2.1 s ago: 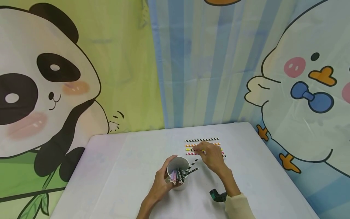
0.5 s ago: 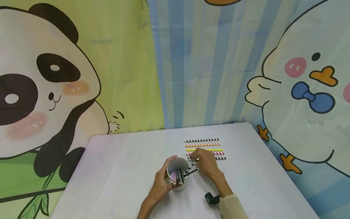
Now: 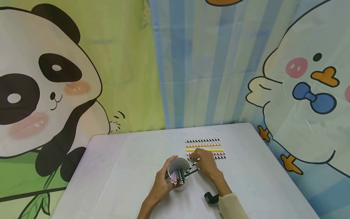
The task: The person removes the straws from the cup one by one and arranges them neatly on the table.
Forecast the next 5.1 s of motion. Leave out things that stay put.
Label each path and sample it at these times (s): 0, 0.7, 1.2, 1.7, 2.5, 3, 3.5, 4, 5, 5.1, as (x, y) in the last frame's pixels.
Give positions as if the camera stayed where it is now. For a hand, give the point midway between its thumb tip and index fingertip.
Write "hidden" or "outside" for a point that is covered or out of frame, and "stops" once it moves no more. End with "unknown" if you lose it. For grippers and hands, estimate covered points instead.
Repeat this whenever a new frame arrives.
right hand: (195, 160) (195, 160) (195, 160) (193, 158) (198, 149) (197, 150) (176, 178) (173, 187) (170, 184) (169, 183)

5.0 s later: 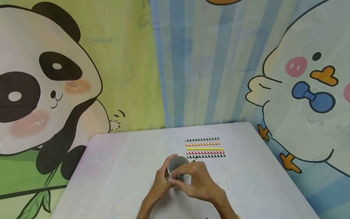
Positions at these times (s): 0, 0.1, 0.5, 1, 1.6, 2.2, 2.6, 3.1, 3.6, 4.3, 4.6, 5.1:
pink-and-white striped straw: (173, 177) (173, 177) (172, 178) (171, 178) (171, 178) (169, 178) (170, 173) (176, 166) (181, 159) (191, 148) (195, 145) (204, 140)
right hand: (170, 182) (169, 181) (165, 183) (163, 180) (162, 182) (162, 182) (167, 171) (174, 160) (183, 150) (200, 138) (206, 135) (215, 132)

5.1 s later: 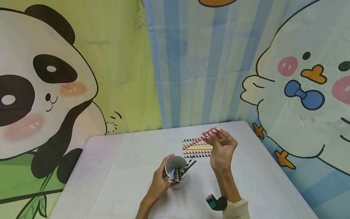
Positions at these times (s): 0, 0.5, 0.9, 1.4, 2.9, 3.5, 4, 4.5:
pink-and-white striped straw: (201, 139) (205, 139) (206, 140) (204, 145) (208, 156) (207, 158) stops
right hand: (211, 131) (214, 131) (211, 133) (203, 138) (192, 157) (194, 161) stops

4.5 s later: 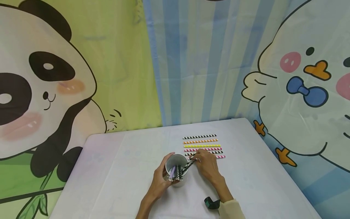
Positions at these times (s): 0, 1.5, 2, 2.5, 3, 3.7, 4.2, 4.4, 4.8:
right hand: (193, 161) (192, 160) (192, 159) (192, 159) (195, 151) (195, 146) (168, 176) (166, 182) (169, 180)

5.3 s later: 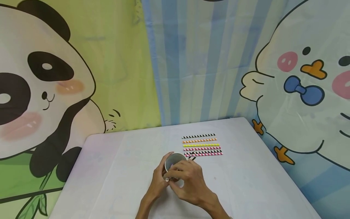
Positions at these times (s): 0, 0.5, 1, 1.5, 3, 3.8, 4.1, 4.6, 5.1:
lavender straw: (170, 173) (168, 173) (168, 170) (172, 164) (187, 148) (202, 135) (211, 132) (211, 126) (217, 125)
right hand: (166, 179) (161, 176) (164, 173) (170, 163) (190, 141) (211, 126) (221, 123) (221, 119) (223, 117)

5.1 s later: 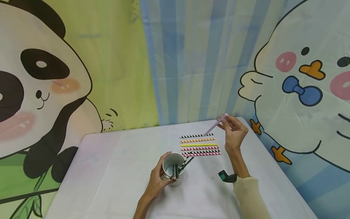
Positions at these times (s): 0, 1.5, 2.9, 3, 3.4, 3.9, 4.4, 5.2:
lavender straw: (215, 125) (225, 128) (232, 133) (232, 133) (231, 133) (232, 133) (232, 134) (219, 144)
right hand: (222, 117) (219, 125) (219, 133) (219, 133) (219, 133) (218, 134) (219, 133) (203, 148)

